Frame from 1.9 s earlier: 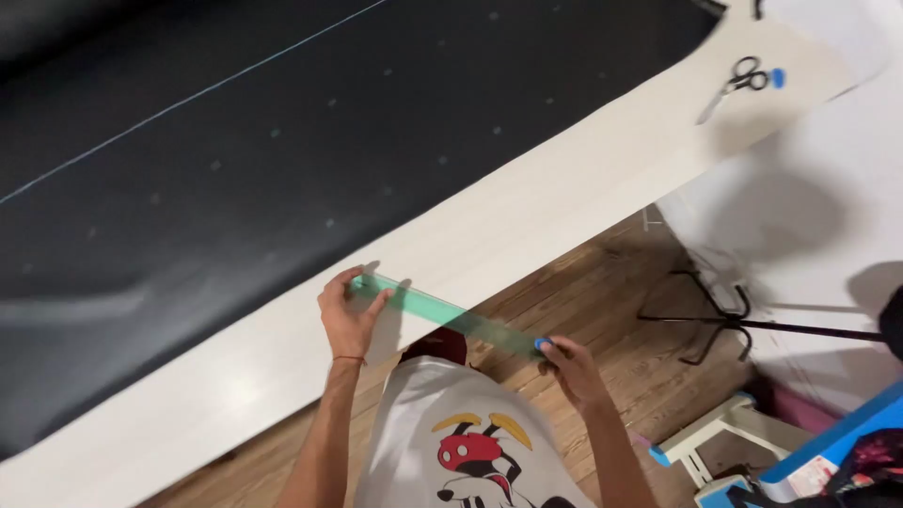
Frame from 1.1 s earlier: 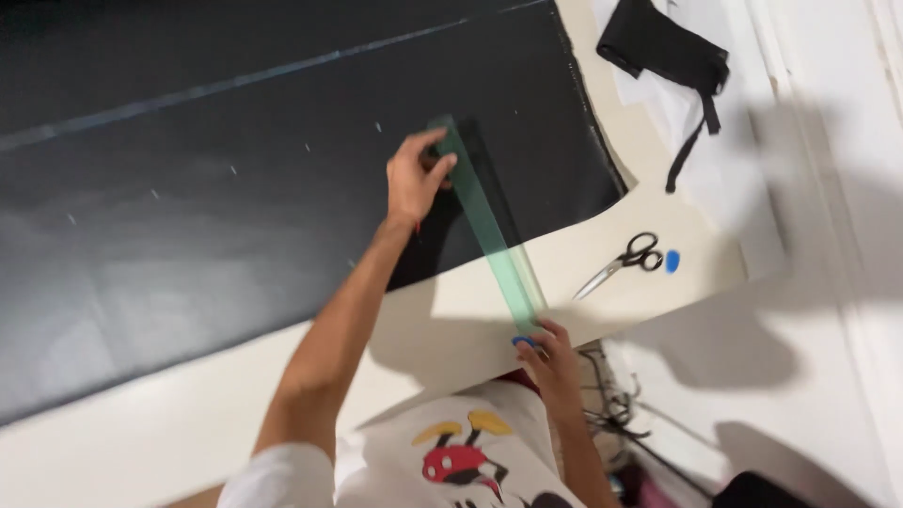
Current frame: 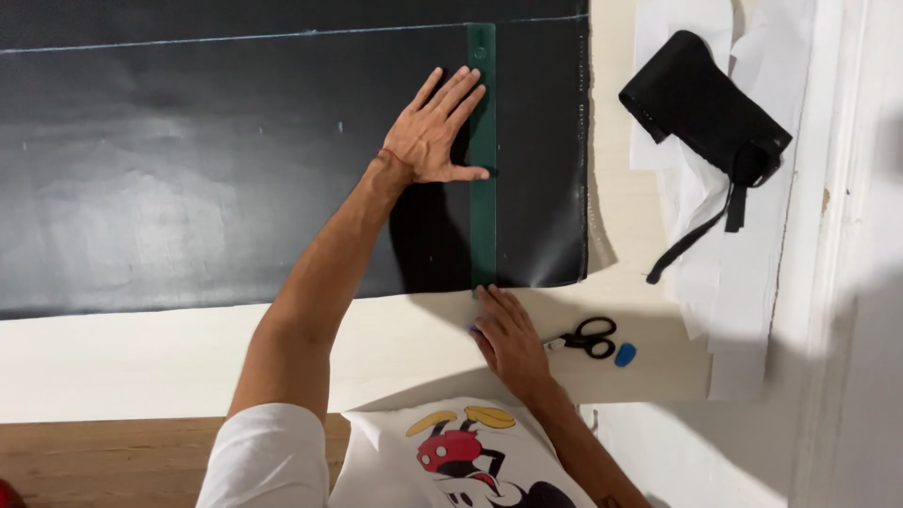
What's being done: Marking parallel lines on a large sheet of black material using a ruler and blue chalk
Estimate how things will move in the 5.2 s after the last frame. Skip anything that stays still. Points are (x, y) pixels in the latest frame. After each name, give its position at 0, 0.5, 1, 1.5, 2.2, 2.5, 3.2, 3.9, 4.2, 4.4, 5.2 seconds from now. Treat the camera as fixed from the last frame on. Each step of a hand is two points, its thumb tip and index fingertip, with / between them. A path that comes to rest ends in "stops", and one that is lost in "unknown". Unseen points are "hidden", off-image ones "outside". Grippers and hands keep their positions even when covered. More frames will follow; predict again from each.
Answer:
blue tailor's chalk: (474, 329) (477, 323) (515, 304) (525, 298) (505, 313) (502, 314) (537, 65) (527, 40) (526, 39) (524, 40) (509, 16)
right hand: (470, 332)/(477, 327) (474, 328)/(481, 323) (511, 309)/(515, 302) (520, 301)/(524, 294) (502, 314)/(505, 313) (500, 315)/(501, 309) (535, 64)/(544, 57) (527, 38)/(530, 29) (528, 38)/(531, 25) (527, 40)/(528, 30) (506, 11)/(515, 1)

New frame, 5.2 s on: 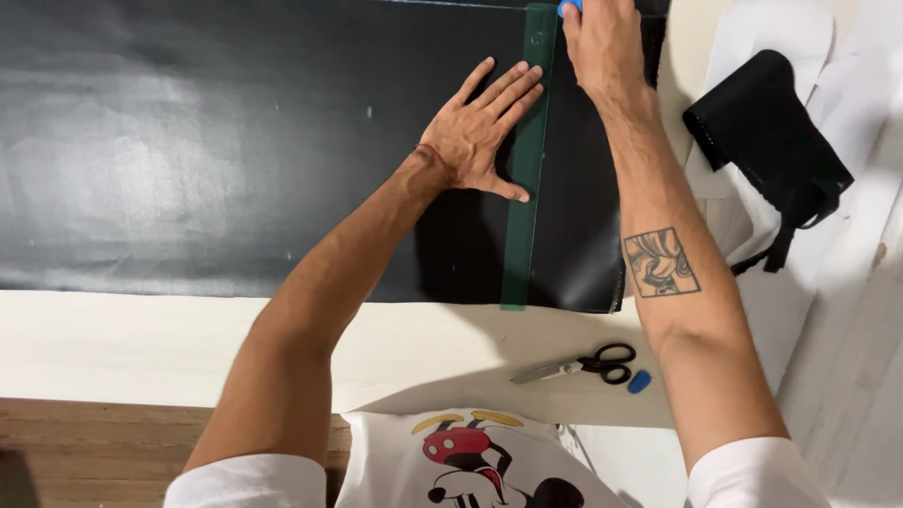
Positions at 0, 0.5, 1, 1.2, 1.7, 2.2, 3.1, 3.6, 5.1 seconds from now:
green transparent ruler: (528, 158) (529, 150) (521, 155) (531, 157) (527, 155) (469, 157) (437, 148) (440, 148) (444, 151)
blue tailor's chalk: (569, 7) (545, 191) (578, 289) (545, 277) (545, 316) (544, 355) (431, 327) (432, 328) (449, 313)
left hand: (532, 205)/(543, 84) (530, 197)/(544, 77) (522, 198)/(536, 78) (528, 196)/(545, 77) (529, 193)/(546, 71) (465, 202)/(479, 85) (440, 198)/(443, 70) (442, 198)/(449, 70) (447, 199)/(453, 70)
right hand: (566, 1)/outside (543, 193)/(549, 193) (576, 294)/(582, 280) (541, 282)/(547, 274) (535, 308)/(536, 296) (542, 372)/(540, 350) (430, 330)/(434, 323) (432, 331)/(435, 324) (448, 323)/(451, 306)

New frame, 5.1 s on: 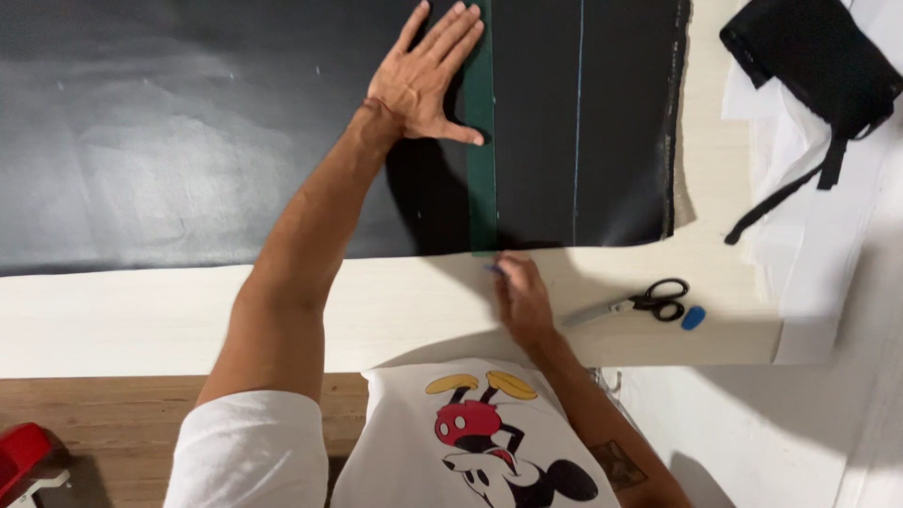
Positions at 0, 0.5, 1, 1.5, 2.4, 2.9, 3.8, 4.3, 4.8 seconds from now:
green transparent ruler: (480, 102) (476, 102) (471, 102) (474, 102) (479, 107) (472, 106) (416, 171) (390, 130) (391, 108)
blue tailor's chalk: (494, 268) outside outside (501, 27) (510, 26) outside (468, 315) (441, 299) (413, 284)
left hand: (487, 148)/(482, 21) (482, 148)/(479, 22) (480, 148)/(477, 23) (480, 149)/(480, 23) (484, 150)/(482, 24) (481, 152)/(477, 27) (426, 213)/(404, 102) (395, 175)/(386, 54) (398, 155)/(386, 32)
right hand: (495, 276)/(494, 262) outside outside (493, 32)/(498, 30) (504, 21)/(515, 12) outside (464, 320)/(465, 300) (411, 287)/(409, 281) (413, 287)/(416, 285)

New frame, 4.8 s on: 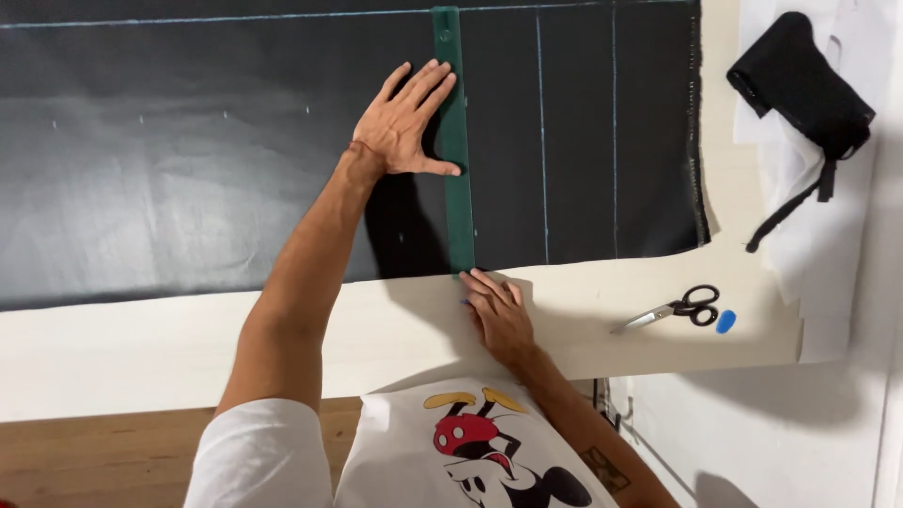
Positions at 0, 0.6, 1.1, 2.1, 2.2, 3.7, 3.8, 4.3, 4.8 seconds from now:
green transparent ruler: (454, 138) (455, 135) (457, 132) (452, 137) (452, 137) (413, 152) (384, 156) (375, 145) (376, 143)
blue tailor's chalk: (467, 302) (466, 300) (468, 299) (470, 12) (467, 9) (466, 312) (430, 328) (409, 308) (409, 307)
left hand: (462, 179)/(454, 73) (461, 182)/(454, 73) (463, 182)/(454, 73) (461, 183)/(453, 77) (461, 182)/(452, 77) (419, 200)/(411, 92) (392, 203)/(379, 95) (379, 194)/(368, 83) (380, 188)/(368, 79)
right hand: (467, 305)/(469, 303) (467, 301)/(469, 297) (470, 301)/(471, 296) (472, 10)/(472, 2) (469, 6)/outside (465, 316)/(463, 311) (429, 334)/(429, 324) (415, 309)/(414, 303) (416, 306)/(414, 301)

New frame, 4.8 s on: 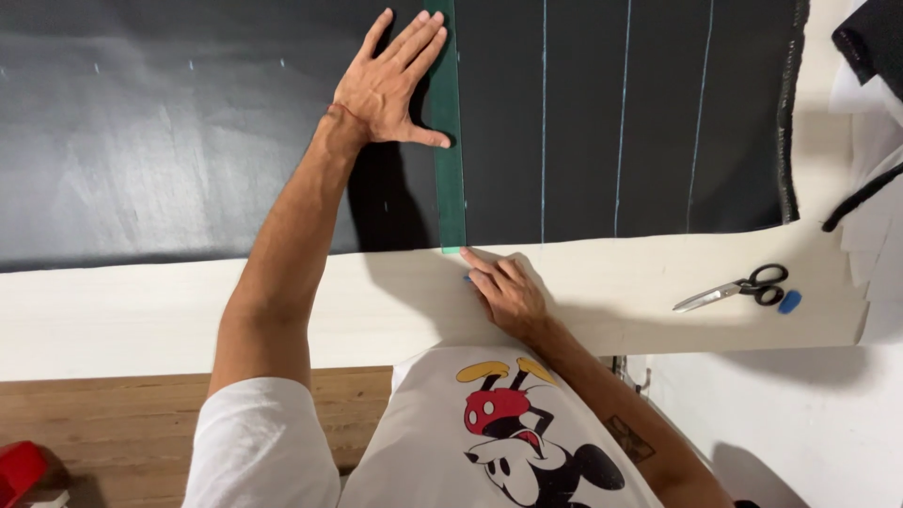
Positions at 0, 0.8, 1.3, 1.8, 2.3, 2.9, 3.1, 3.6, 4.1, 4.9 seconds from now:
blue tailor's chalk: (468, 278) (468, 279) (469, 279) (508, 61) outside (465, 36) (473, 192) (504, 109) outside (536, 267)
left hand: (452, 152)/(444, 28) (454, 151)/(446, 28) (453, 151)/(446, 28) (452, 150)/(444, 28) (452, 152)/(444, 32) (451, 155)/(445, 32) (453, 152)/(447, 25) (449, 154)/(443, 29) (453, 159)/(447, 37) (434, 143)/(437, 34)
right hand: (475, 277)/(473, 272) (478, 278)/(477, 276) (478, 279)/(476, 277) (509, 63)/(513, 47) outside (460, 34)/(459, 36) (477, 201)/(476, 196) (501, 110)/(506, 102) outside (538, 273)/(534, 253)

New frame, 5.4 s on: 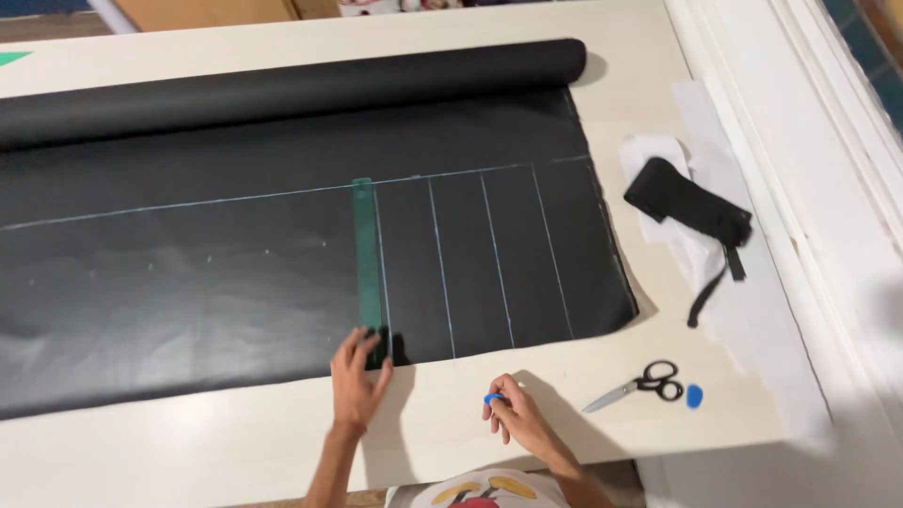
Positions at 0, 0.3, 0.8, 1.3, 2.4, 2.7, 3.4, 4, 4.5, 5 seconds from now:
blue tailor's chalk: (494, 399) (492, 407) (496, 417) (505, 398) (453, 410) (454, 401) (448, 406) (500, 381) outside outside
left hand: (388, 359)/(377, 336) (393, 419)/(371, 391) (395, 416)/(374, 391) (403, 408)/(383, 384) (401, 391)/(376, 370) (400, 390)/(378, 372) (400, 403)/(377, 382) (340, 493)/(347, 470) outside outside
right hand: (490, 400)/(491, 402) (487, 409)/(489, 407) (491, 418)/(491, 415) (496, 399)/(500, 392) (445, 413)/(448, 406) (447, 405)/(452, 399) (442, 409)/(446, 404) (498, 378)/(503, 368) outside outside

